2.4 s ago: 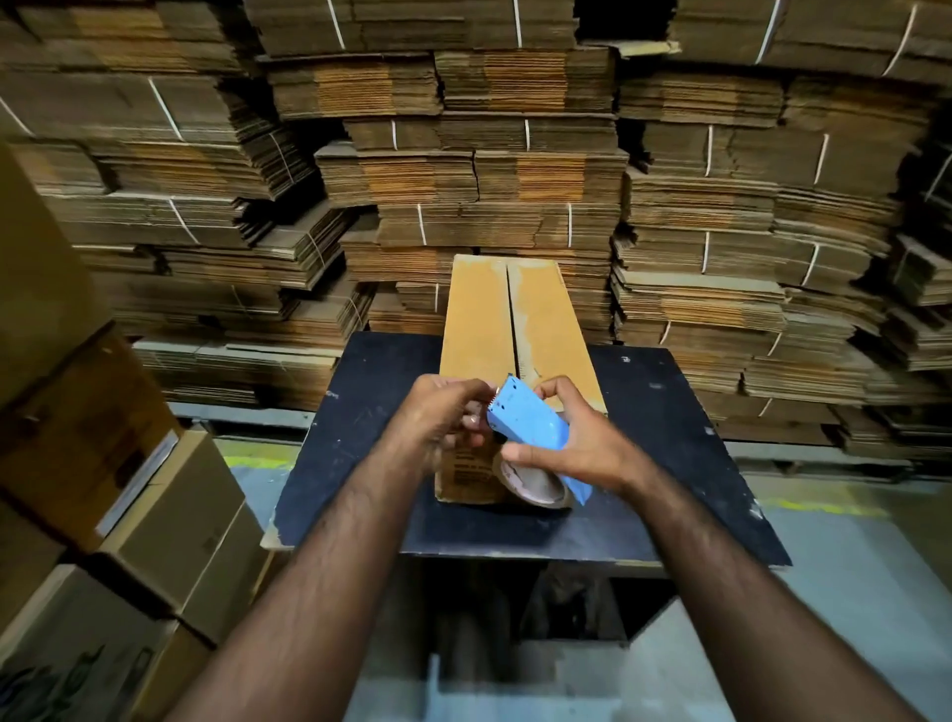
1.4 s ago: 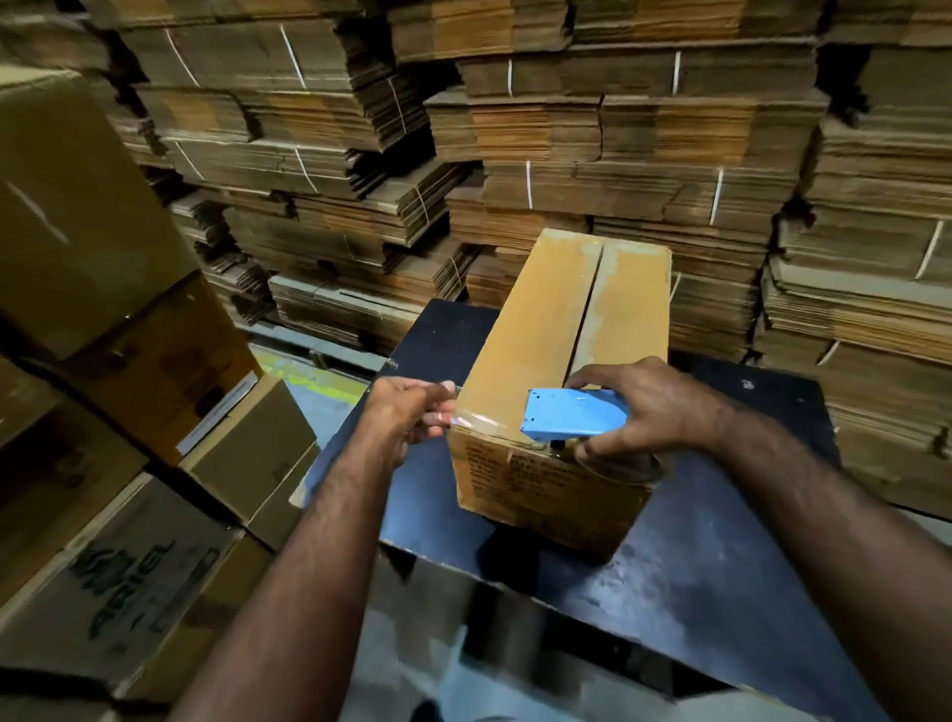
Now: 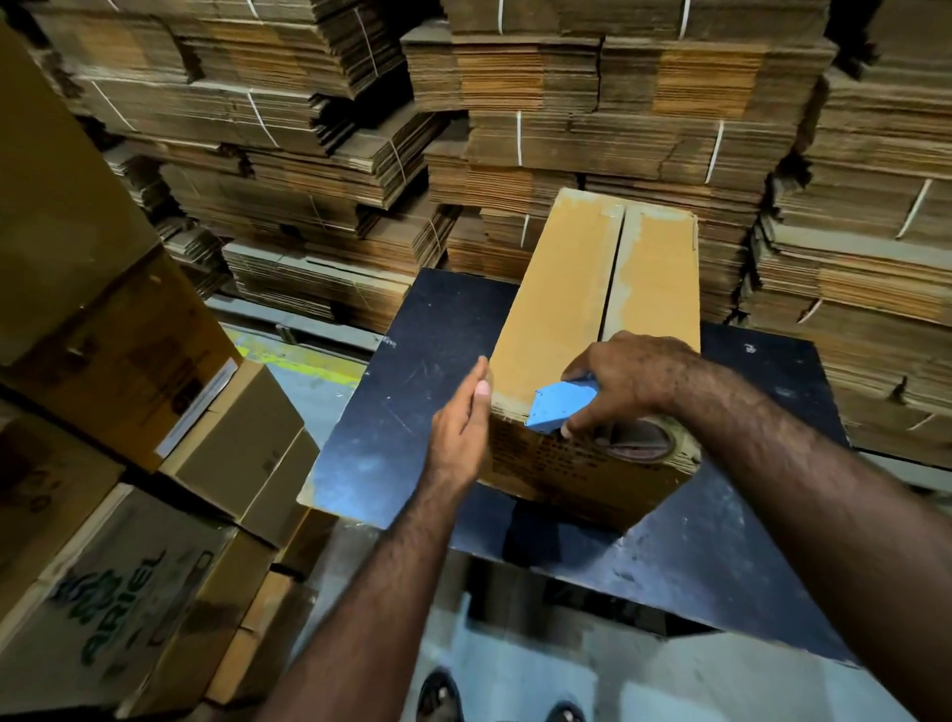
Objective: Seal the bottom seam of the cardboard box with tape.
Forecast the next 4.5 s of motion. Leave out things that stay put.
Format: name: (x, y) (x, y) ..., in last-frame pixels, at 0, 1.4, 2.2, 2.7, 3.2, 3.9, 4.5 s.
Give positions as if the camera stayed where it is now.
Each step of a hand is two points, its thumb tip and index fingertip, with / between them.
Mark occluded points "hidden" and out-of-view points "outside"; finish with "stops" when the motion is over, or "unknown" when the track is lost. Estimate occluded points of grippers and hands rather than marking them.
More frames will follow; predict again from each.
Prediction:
blue tape dispenser: (592, 417) (613, 412) (642, 419) (644, 422) (702, 444) (750, 469) (773, 478)
left hand: (485, 385)/(483, 361) (489, 399)/(513, 362) (518, 403)/(521, 361) (564, 411)/(569, 373) (557, 416)/(571, 376) (595, 430)/(596, 387) (647, 446)/(662, 401)
right hand: (559, 433)/(562, 372) (591, 428)/(576, 376) (612, 435)/(592, 373) (614, 435)/(595, 379) (675, 457)/(656, 394) (720, 479)/(694, 411) (744, 488)/(715, 415)

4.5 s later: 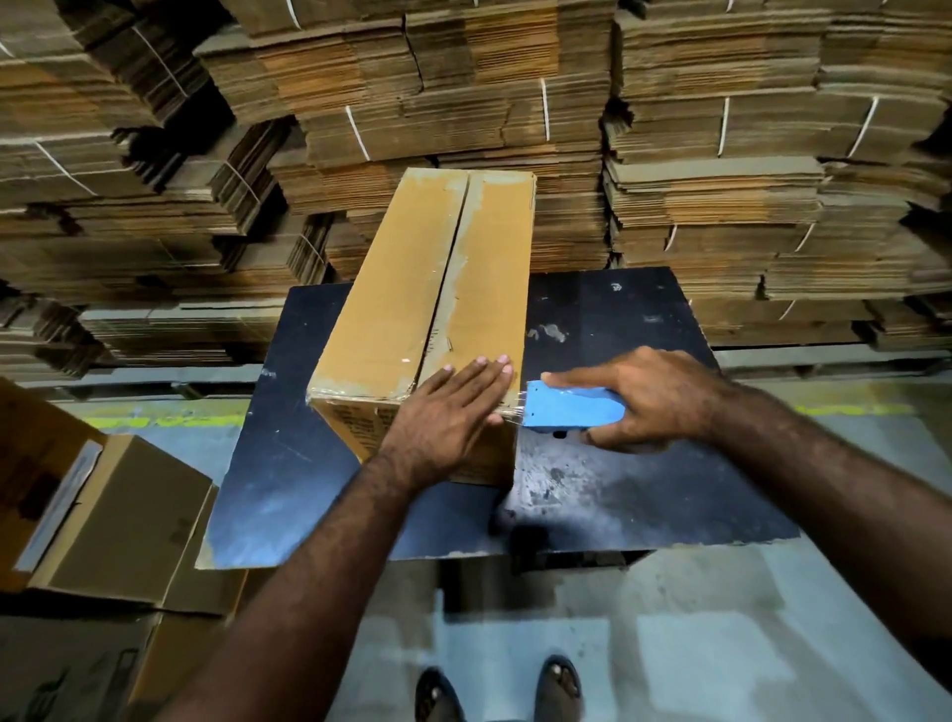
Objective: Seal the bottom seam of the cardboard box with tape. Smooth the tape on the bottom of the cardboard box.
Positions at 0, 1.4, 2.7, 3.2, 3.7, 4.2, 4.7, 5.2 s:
blue tape dispenser: (592, 411) (668, 472) stops
left hand: (496, 412)/(505, 365) (521, 406)/(522, 362) (310, 389)/(333, 370) (340, 404)/(326, 359) (339, 384)/(328, 358) (372, 397)/(382, 356) (402, 394)/(406, 356) (413, 396)/(419, 355)
right hand: (577, 426)/(543, 366) (630, 464)/(659, 451) (344, 412)/(353, 358) (353, 404)/(378, 356) (373, 393)/(401, 353) (399, 393)/(432, 368) (426, 386)/(454, 359) (440, 383)/(469, 343)

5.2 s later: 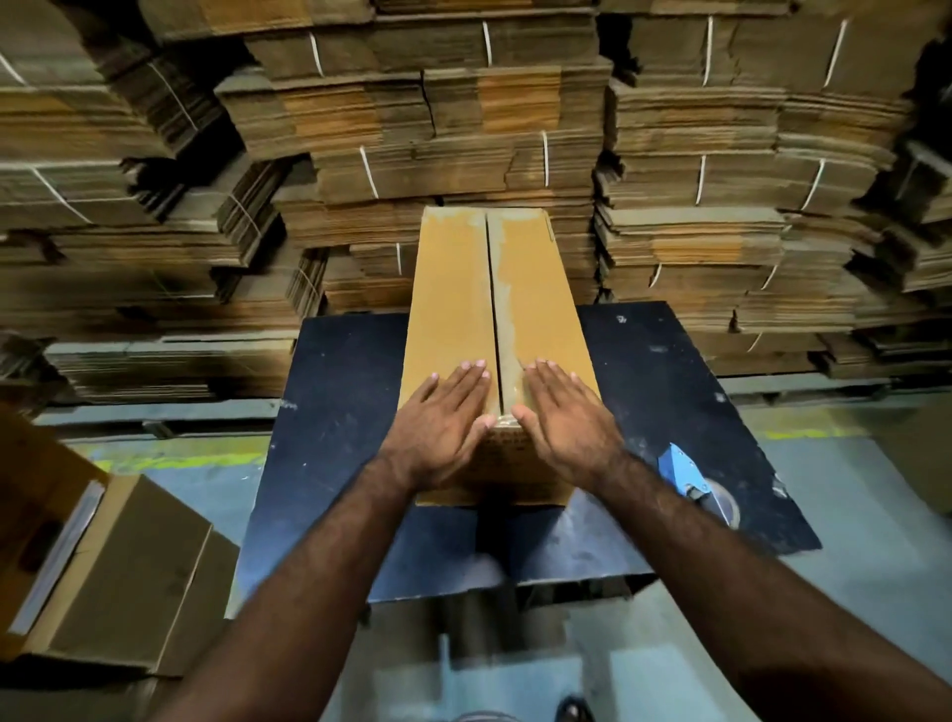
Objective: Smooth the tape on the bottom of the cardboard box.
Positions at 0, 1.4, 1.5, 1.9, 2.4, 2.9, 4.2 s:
long tan cardboard box: (495, 345) (495, 345) (495, 345) (495, 345) (495, 345) (495, 345) (473, 416)
left hand: (489, 418)/(483, 379) (579, 415)/(565, 371) (615, 409)/(590, 364) (629, 429)/(587, 379) (596, 420)/(570, 387) (584, 436)/(572, 395) (417, 366)/(386, 354)
right hand: (516, 405)/(531, 368) (623, 410)/(623, 365) (641, 405)/(634, 372) (660, 412)/(635, 393) (663, 379)/(610, 386) (608, 402)/(604, 386) (554, 364)/(569, 366)

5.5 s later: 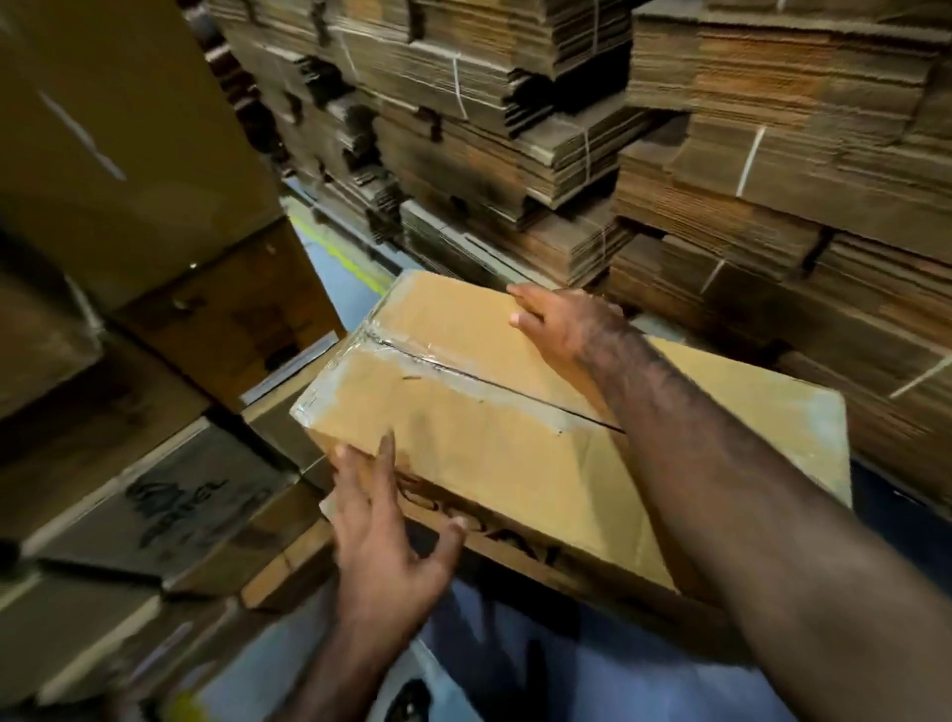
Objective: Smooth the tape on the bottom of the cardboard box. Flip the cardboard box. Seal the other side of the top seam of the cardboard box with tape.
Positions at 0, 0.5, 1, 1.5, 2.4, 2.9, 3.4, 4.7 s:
long tan cardboard box: (573, 439) (585, 457) (623, 545) (657, 554) (728, 567) (719, 574) stops
left hand: (472, 510)/(397, 422) (539, 311)/(510, 277) (559, 510)/(563, 452) (544, 629)/(560, 512) (579, 556)/(583, 485) outside outside outside
right hand: (514, 314)/(515, 288) (694, 298)/(694, 273) (685, 623)/(739, 581) outside/(755, 696) outside outside outside outside

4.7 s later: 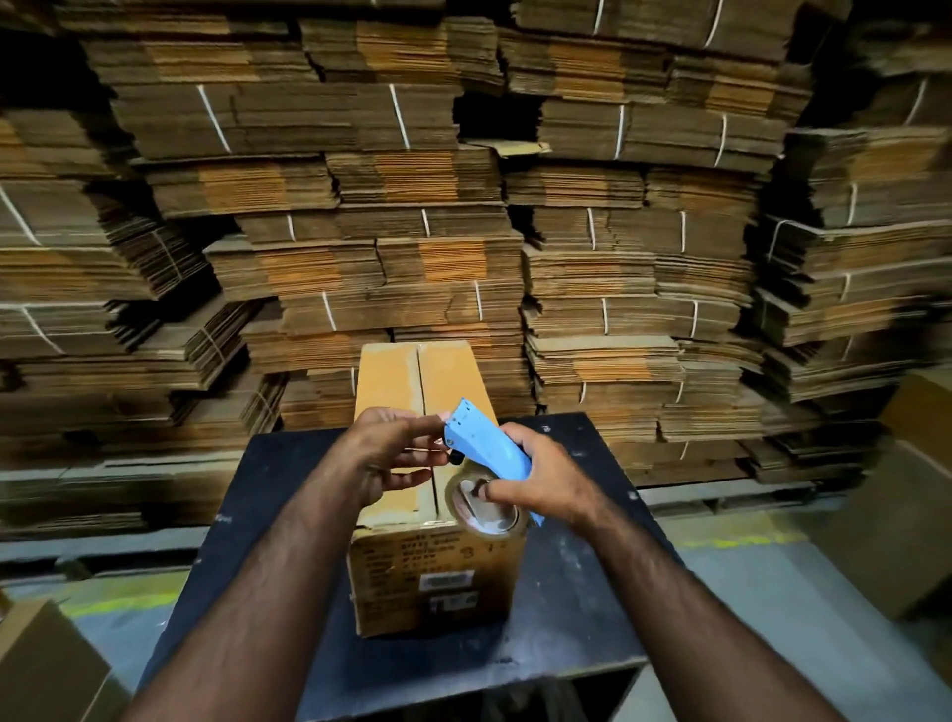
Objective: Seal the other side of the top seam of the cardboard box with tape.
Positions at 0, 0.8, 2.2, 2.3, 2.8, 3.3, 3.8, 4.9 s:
blue tape dispenser: (488, 464) (456, 450) (402, 494) (397, 494) (382, 492) (390, 497) (375, 482) (390, 467)
left hand: (453, 423)/(446, 430) (366, 447)/(369, 462) (320, 518)/(324, 535) (319, 525)/(324, 540) (325, 535)/(332, 550) (379, 562)/(342, 504) (346, 539)/(331, 468) (333, 474)/(311, 460)
right hand: (481, 496)/(483, 456) (456, 476)/(438, 426) (397, 527)/(387, 478) (394, 528)/(385, 480) (387, 525)/(377, 482) (387, 526)/(379, 485) (364, 509)/(369, 475) (396, 491)/(382, 451)

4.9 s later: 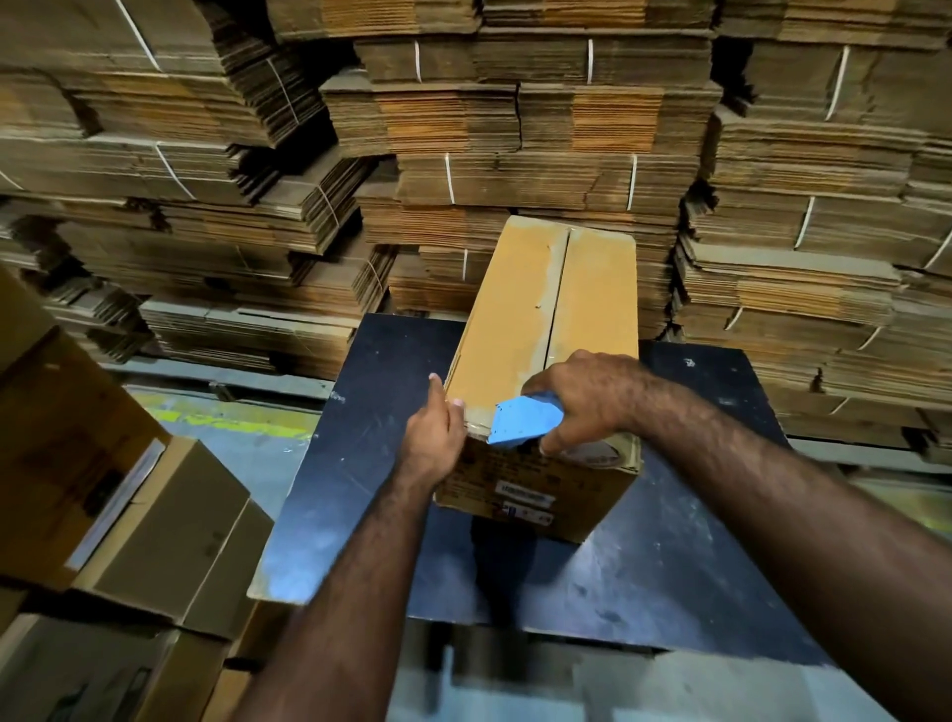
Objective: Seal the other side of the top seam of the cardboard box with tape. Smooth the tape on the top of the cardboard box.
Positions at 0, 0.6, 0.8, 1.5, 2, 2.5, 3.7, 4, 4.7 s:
blue tape dispenser: (544, 426) (588, 438) (591, 438) (669, 460) (747, 486) (752, 486) (737, 543) (749, 569) (764, 616)
left hand: (459, 398)/(434, 372) (462, 397)/(439, 364) (503, 432)/(497, 393) (557, 453)/(562, 398) (564, 456)/(563, 401) (632, 524)/(637, 438) (614, 506)/(658, 429) (601, 505)/(646, 433) (546, 458)/(536, 407)
right hand: (538, 444)/(520, 384) (577, 454)/(557, 397) (578, 449)/(558, 398) (640, 469)/(613, 404) (716, 494)/(687, 426) (713, 498)/(687, 429) (705, 553)/(736, 524) (704, 590)/(728, 550) (674, 496)/(677, 474)

